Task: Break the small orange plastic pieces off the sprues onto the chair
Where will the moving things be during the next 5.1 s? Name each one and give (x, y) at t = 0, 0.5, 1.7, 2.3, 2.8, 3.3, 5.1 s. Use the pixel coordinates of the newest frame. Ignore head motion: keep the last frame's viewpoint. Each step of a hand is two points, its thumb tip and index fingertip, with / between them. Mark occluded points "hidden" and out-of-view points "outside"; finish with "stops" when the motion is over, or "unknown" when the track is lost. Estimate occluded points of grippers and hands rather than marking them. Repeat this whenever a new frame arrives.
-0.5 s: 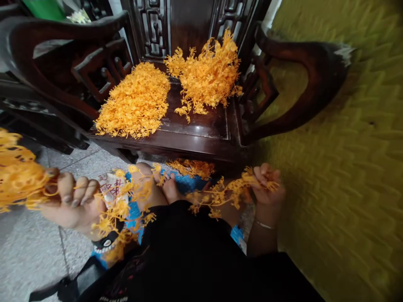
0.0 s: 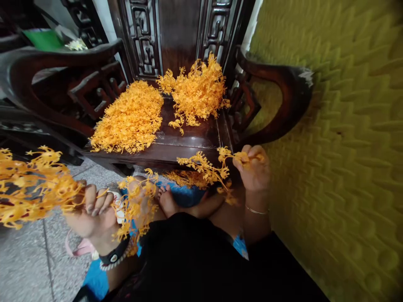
orange plastic flower sprue: (44, 189) (59, 182) (107, 165) (37, 195) (75, 178) (102, 173) (160, 188)
thin orange plastic flower sprue: (213, 168) (186, 187) hidden hidden hidden hidden hidden
bushy orange plastic flower sprue: (137, 206) (142, 202) (182, 206) (224, 215) (196, 181) (186, 179) hidden
left hand: (64, 192)/(79, 195) (79, 183)/(91, 184) (113, 175)/(121, 178) (44, 203)/(62, 221) (70, 186)/(91, 202) (96, 173)/(110, 187) (138, 169)/(144, 174)
right hand: (255, 160)/(249, 160) (202, 197)/(196, 188) (193, 191)/(200, 204) (225, 196)/(225, 209) (181, 174)/(182, 171) (175, 176)/(175, 171) (161, 206)/(163, 168)

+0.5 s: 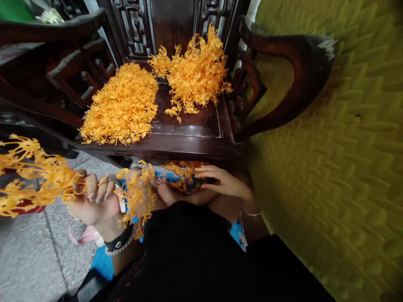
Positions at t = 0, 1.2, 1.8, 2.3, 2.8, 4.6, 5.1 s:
orange plastic flower sprue: (44, 178) (98, 157) (21, 193) (63, 173) (93, 166) (158, 180) (210, 198)
bushy orange plastic flower sprue: (140, 195) (181, 198) (225, 204) (196, 171) (185, 169) hidden hidden
left hand: (69, 177)/(82, 179) (106, 168)/(115, 171) (30, 201)/(54, 217) (58, 181)/(84, 197) (86, 167)/(104, 180) (133, 160)/(140, 166) (144, 215)/(151, 213)
right hand: (203, 187)/(196, 178) (193, 182)/(201, 195) (226, 186)/(225, 198) (180, 165)/(181, 161) (174, 167)/(174, 162) (160, 198)/(160, 159) (165, 189)/(172, 206)

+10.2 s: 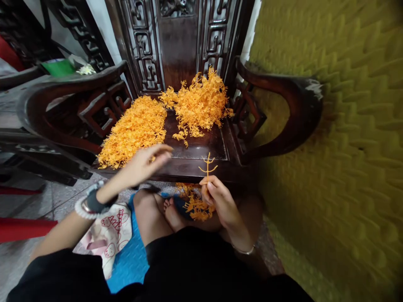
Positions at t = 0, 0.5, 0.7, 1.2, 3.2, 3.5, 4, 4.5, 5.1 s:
orange plastic flower sprue: (203, 193) (206, 201) (196, 206) (200, 207) (225, 183) (212, 190) (213, 241) (190, 226) (190, 226)
handful of small orange plastic pieces: hidden hidden hidden hidden (132, 170) (163, 174) (172, 185) (183, 197) (167, 198)
left hand: (164, 154)/(170, 148) (192, 206)/(200, 201) (192, 200)/(194, 203) (183, 218)/(183, 215) (139, 175)/(134, 179) (169, 179)/(172, 175) (172, 173)/(178, 185) (183, 185)/(190, 207) unknown
right hand: (207, 182)/(202, 185) (216, 176)/(212, 176) (203, 186)/(197, 183) (198, 190)/(189, 198) (214, 180)/(218, 198) (202, 189)/(202, 204) (210, 221)/(212, 213) (185, 197)/(182, 188) (191, 174)/(186, 171)

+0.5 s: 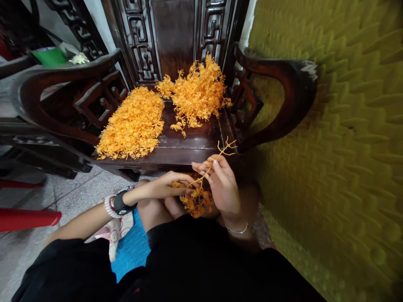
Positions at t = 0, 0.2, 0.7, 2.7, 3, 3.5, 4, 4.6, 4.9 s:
orange plastic flower sprue: (203, 183) (193, 188) (197, 189) (221, 166) (210, 175) (211, 225) (189, 212) stops
handful of small orange plastic pieces: hidden hidden hidden (131, 155) (162, 160) (171, 171) (182, 182) (166, 183) (158, 184)
left hand: (191, 190)/(197, 186) (190, 184)/(192, 188) (182, 201)/(182, 198) (138, 159)/(133, 164) (168, 164)/(170, 162) (170, 160)/(176, 172) (181, 171)/(189, 192) unknown
right hand: (212, 160)/(209, 160) (200, 169)/(195, 167) (196, 175)/(187, 183) (211, 165)/(215, 182) (200, 175)/(200, 190) (208, 208)/(211, 200) (183, 181)/(181, 173) (189, 161)/(184, 159) (160, 139)/(155, 137)

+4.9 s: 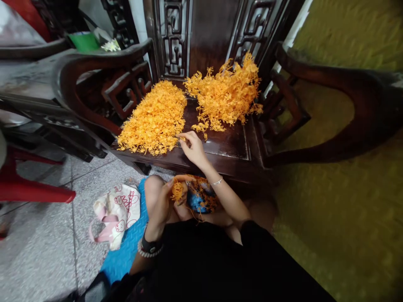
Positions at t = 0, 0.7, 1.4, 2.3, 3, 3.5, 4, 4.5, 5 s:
handful of small orange plastic pieces: (178, 190) (162, 185) (169, 189) (180, 199) (188, 211) (193, 214) (189, 223) (184, 244) (187, 229)
left hand: (175, 178)/(189, 179) (160, 174)/(171, 174) (169, 185)/(171, 186) (180, 192)/(185, 200) (191, 194)/(188, 210) (193, 199)/(196, 212) (199, 226)/(182, 234) (195, 247)/(171, 256) (196, 231)/(176, 241)
right hand: (182, 140)/(177, 137) (162, 157)/(160, 154) (172, 186)/(170, 188) (183, 196)/(181, 199) (196, 206)/(200, 211) (195, 206)/(205, 214) (197, 217)/(207, 225) (195, 243)/(207, 249) (202, 234)/(210, 247)

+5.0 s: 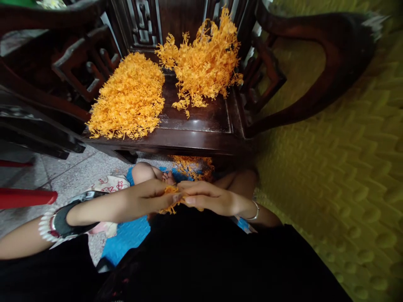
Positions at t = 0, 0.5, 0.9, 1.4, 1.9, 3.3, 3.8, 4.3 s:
handful of small orange plastic pieces: (171, 199) (161, 197) (113, 183) (141, 164) (122, 148) (196, 179) (184, 181) (123, 151)
left hand: (181, 199)/(162, 212) (170, 199)/(159, 212) (121, 181)/(117, 199) (147, 159)/(145, 175) (126, 140)/(128, 157) (203, 173)/(193, 188) (190, 186)/(180, 197) (134, 155)/(122, 174)
right hand: (185, 200)/(195, 210) (190, 199)/(204, 210) (235, 161)/(242, 183) (144, 93)/(143, 91) (110, 76)/(114, 85) (219, 161)/(216, 185) (202, 167)/(216, 187) (240, 144)/(249, 169)

